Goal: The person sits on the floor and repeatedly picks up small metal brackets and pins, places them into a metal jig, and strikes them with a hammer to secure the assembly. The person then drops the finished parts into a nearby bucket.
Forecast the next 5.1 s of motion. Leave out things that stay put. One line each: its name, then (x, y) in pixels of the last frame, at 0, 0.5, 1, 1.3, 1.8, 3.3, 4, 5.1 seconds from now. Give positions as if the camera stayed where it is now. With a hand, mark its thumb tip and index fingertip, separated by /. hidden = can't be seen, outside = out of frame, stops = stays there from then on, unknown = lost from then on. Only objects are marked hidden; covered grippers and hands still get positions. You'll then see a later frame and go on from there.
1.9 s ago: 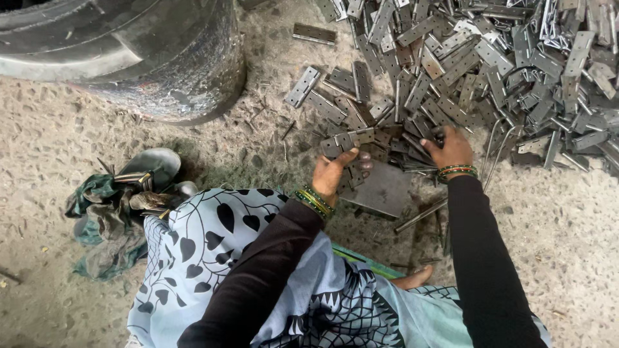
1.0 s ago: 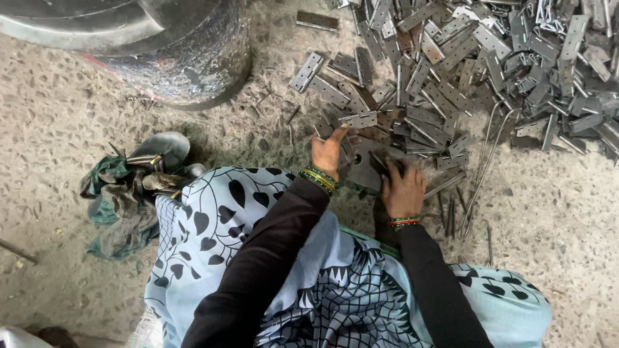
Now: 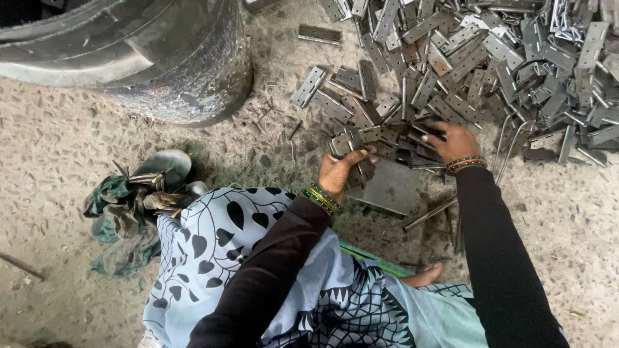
steel hinge: (427, 130) (426, 162) (393, 168) (389, 169) (377, 174) (375, 161) hidden hidden
steel hinge: hidden hidden hidden hidden hidden hidden (419, 150) (392, 154)
left hand: (362, 154)/(365, 150) (358, 150)/(358, 143) (359, 153)/(359, 152) (375, 165)/(355, 174) (376, 173)/(371, 169) (359, 154)/(365, 154) (358, 154)/(356, 147) (352, 150)/(356, 153)
right hand: (427, 139)/(434, 126) (425, 187)/(444, 150) (397, 177)/(404, 164) (386, 178)/(396, 172) (387, 189)/(390, 179) (391, 173)/(386, 166) (416, 159)/(437, 148) (399, 168)/(411, 156)

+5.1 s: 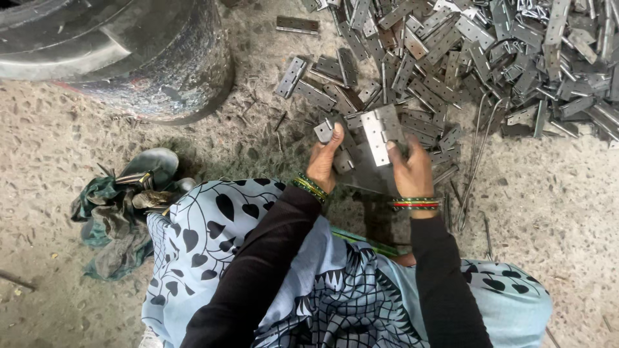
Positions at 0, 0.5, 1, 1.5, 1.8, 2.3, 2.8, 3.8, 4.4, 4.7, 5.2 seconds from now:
metal rod hammer: (444, 177) (444, 177) (444, 177) (444, 177) (444, 177) (444, 177) (444, 177) (444, 177) (444, 177) (444, 177) (427, 189)
stack of metal hinges: (332, 138) (340, 141) (334, 140) (334, 145) (335, 144) (332, 137) (330, 136) (334, 140) (342, 146) (337, 132) (383, 166)
steel hinge: hidden (420, 123) (499, 141) (385, 168) (393, 147) hidden hidden hidden hidden hidden hidden
steel hinge: hidden hidden hidden hidden hidden (417, 139) (423, 136) (386, 162) (373, 147) hidden hidden
left hand: (342, 132)/(346, 137) (356, 139)/(358, 133) (351, 137)/(345, 130) (353, 140)/(344, 131) (350, 138)/(346, 135) (345, 136)/(346, 130) (343, 130)/(342, 125) (353, 140)/(350, 136) (357, 144)/(357, 141) (349, 141)/(351, 134) (389, 182)/(396, 152)
right hand: (388, 148)/(399, 137) (425, 135)/(429, 130) (471, 152)/(499, 133) (384, 182)/(403, 165) (397, 150)/(406, 153) (410, 142)/(421, 124) (425, 141)/(428, 136) (393, 168)/(401, 164) (388, 154)/(386, 152) (347, 172)/(352, 155) (410, 193)/(428, 200)

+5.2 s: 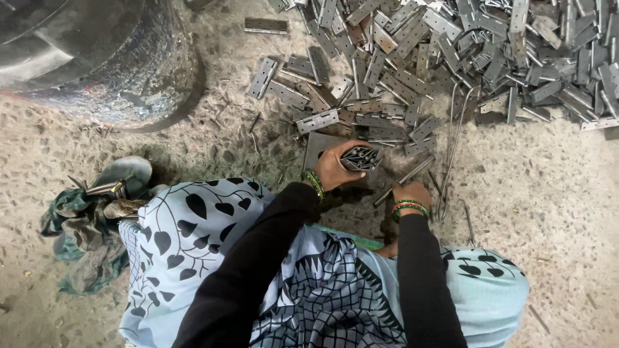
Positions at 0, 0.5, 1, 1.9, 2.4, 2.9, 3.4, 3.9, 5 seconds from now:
metal rod hammer: (406, 179) (413, 177) (365, 176) (480, 182) (381, 160) (379, 149) (359, 161) (379, 157) (423, 166)
stack of metal hinges: (360, 159) (359, 156) (356, 167) (357, 155) (359, 153) (358, 155) (358, 156) (360, 160) (348, 145)
left hand: (367, 175)/(371, 144) (362, 173)/(366, 147) (358, 179)/(362, 146) (360, 171)/(362, 141) (362, 170)/(364, 140) (367, 171)/(366, 139) (366, 178)/(368, 144) (365, 177)/(369, 148) (362, 162)/(358, 139)
right hand: (394, 185)/(413, 190) (424, 173)/(409, 174) (378, 184)/(378, 200) (439, 208)/(417, 198) (392, 176)/(388, 201) (394, 174)/(383, 192) (372, 189)/(370, 214) (385, 183)/(383, 197) (421, 185)/(403, 202)

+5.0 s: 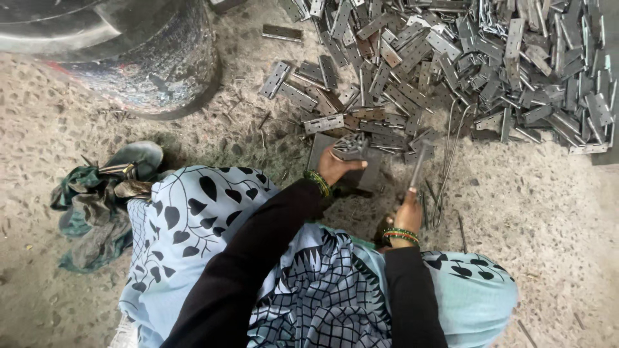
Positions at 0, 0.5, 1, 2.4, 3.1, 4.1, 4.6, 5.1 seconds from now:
metal rod hammer: (418, 170) (435, 203) (427, 191) stops
stack of metal hinges: (350, 148) (188, 45) outside outside outside hidden hidden hidden
stack of metal hinges: hidden hidden hidden (347, 160) (292, 117) (306, 121) (301, 113) (297, 113)
steel hinge: (328, 72) (328, 72) (328, 72) (328, 72) (333, 67) (350, 161) (310, 119) hidden
steel hinge: (309, 73) (309, 73) (309, 73) (309, 73) (309, 73) (309, 73) (309, 73) (325, 71)
left hand: (362, 163)/(359, 143) (187, 62)/(168, 20) outside (328, 139)/(318, 134) (297, 107)/(303, 114) (313, 116)/(304, 119) (293, 92)/(319, 105) (305, 110)/(304, 107)
right hand: (416, 191)/(399, 208) (409, 197)/(417, 200) (348, 162)/(356, 149) (357, 161)/(359, 167) (334, 77)/(351, 77) (358, 169)/(358, 152) (343, 84)/(355, 75) (331, 80)/(338, 69)

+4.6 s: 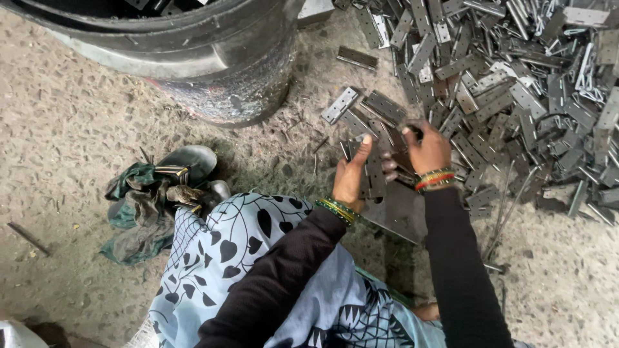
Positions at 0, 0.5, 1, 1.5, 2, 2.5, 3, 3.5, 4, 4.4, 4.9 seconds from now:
stack of metal hinges: (362, 159) (352, 152) (347, 153) (370, 164) (369, 162) (373, 172) (362, 161) (378, 177) (379, 174) (363, 156) (347, 145)
steel hinge: (384, 107) (389, 113) (404, 209) (406, 210) (384, 208) (389, 204) (382, 194) (392, 197) (401, 190) hidden hidden
left hand: (361, 141)/(381, 153) (363, 152)/(359, 145) (359, 149)/(360, 148) (389, 168)/(369, 159) (383, 173)/(372, 168) (389, 183)/(366, 169) (374, 169)/(364, 166) (396, 191)/(377, 183) (400, 189)/(396, 176) (376, 156)/(373, 157) (362, 150)/(350, 142)
right hand: (405, 129)/(418, 122) (390, 119)/(400, 108) (400, 212)/(419, 191) (408, 211)/(418, 193) (379, 216)/(403, 210) (405, 208)/(410, 212) (370, 205)/(396, 205) (398, 210)/(410, 207) (418, 197)/(411, 196) (398, 176)/(395, 175) (373, 127)/(392, 116)

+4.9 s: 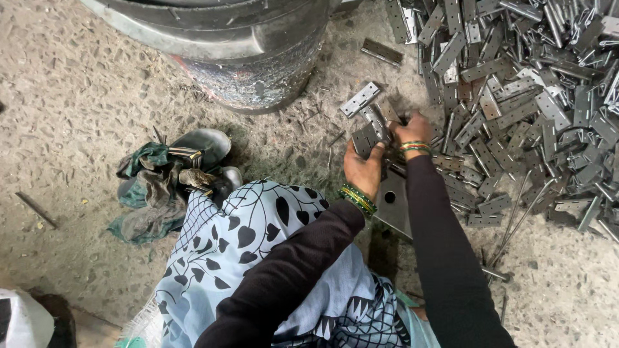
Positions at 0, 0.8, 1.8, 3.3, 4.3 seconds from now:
stack of metal hinges: (365, 141) (367, 148) (394, 159) (355, 139) (395, 166)
brownish steel hinge: (395, 118) (411, 214) (434, 182) hidden hidden
brownish steel hinge: hidden (402, 135) (402, 135) (438, 127) (430, 195)
left hand: (379, 147)/(367, 138) (381, 155)/(369, 144) (412, 167)/(400, 160) (381, 144)/(371, 137) (418, 183)/(408, 172)
right hand: (388, 125)/(408, 116) (406, 217)/(420, 207) (439, 184)/(434, 183) (438, 140)/(448, 135) (436, 205)/(442, 197)

